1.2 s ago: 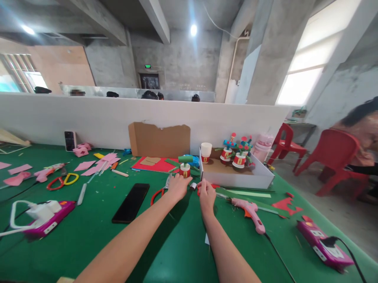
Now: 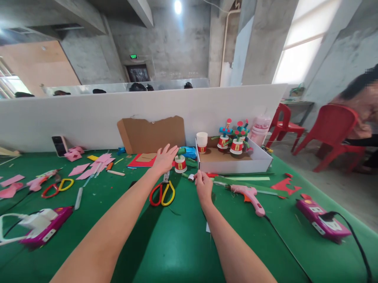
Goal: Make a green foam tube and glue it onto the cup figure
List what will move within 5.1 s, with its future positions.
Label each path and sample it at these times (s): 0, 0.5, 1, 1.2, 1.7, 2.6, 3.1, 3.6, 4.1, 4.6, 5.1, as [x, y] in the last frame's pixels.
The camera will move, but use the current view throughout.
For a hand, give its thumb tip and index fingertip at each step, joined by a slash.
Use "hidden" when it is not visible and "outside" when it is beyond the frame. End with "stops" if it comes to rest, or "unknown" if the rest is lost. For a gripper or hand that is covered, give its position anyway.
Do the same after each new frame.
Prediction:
left hand: [169, 160]/[180, 148] [170, 157]/[171, 152] [178, 157]/[177, 152] [178, 156]/[178, 153] [178, 156]/[179, 155] [169, 151]/[171, 149] [178, 151]/[176, 154] [177, 151]/[176, 156] [174, 151]/[174, 153] [172, 167]/[174, 171] [192, 193]/[192, 197]

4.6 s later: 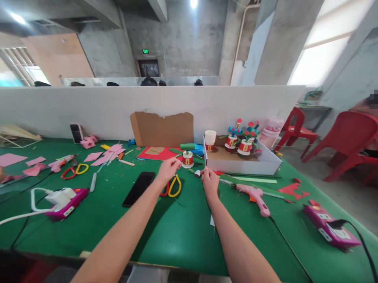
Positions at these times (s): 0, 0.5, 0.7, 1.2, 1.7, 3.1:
thin pen-like rolling tool: [206, 164] [205, 164] [201, 145] [200, 138] [202, 142] [201, 147]
left hand: [181, 162]/[182, 166] [199, 188]/[198, 192] [200, 189]/[199, 193] [201, 191]/[200, 195] stops
right hand: [206, 166]/[201, 174] [203, 164]/[201, 171] [199, 150]/[198, 154] [181, 144]/[183, 143] [184, 143]/[186, 144] [201, 148]/[200, 151]

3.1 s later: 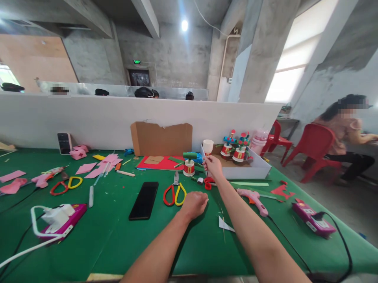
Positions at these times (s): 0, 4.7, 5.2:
thin pen-like rolling tool: [204, 156] [229, 194] [229, 194]
right hand: [204, 157]/[203, 160] [217, 177]/[208, 183] [214, 174]/[213, 177]

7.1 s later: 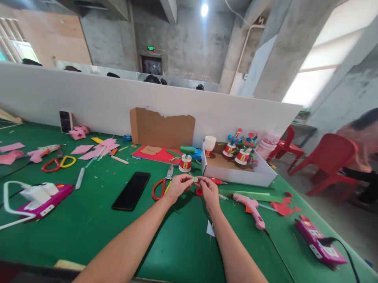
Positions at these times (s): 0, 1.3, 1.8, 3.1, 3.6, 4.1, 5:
small light green rolled strip: [196, 179] [192, 178] [193, 179] [194, 180] [206, 174] [213, 172] [213, 172]
left hand: [195, 180]/[194, 181] [192, 179]/[190, 183] [191, 180]/[194, 181] [191, 180]/[191, 183] [188, 177]/[191, 179] [196, 192]/[198, 193] [194, 171]/[194, 168]
right hand: [199, 177]/[196, 179] [198, 177]/[196, 181] [196, 177]/[193, 180] [197, 179]/[196, 182] [208, 176]/[206, 177] [216, 172]/[215, 174] [217, 174]/[215, 174]

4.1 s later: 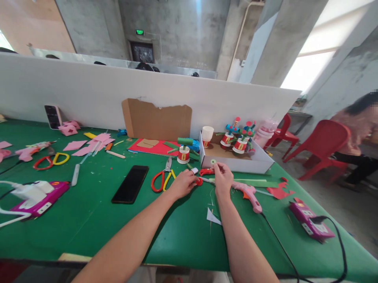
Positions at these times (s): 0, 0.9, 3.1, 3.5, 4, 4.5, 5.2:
left hand: [196, 183]/[198, 183] [194, 162]/[193, 159] [211, 163]/[215, 164] [212, 164]/[215, 165] [220, 159]/[229, 159] [210, 157]/[213, 158] unknown
right hand: [215, 162]/[214, 164] [216, 164]/[214, 164] [191, 179]/[188, 180] [190, 178]/[188, 181] unknown

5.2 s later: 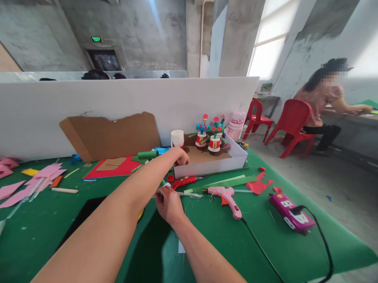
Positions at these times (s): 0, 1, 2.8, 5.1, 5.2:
small red rolled craft piece: hidden [187, 156] [236, 175] stops

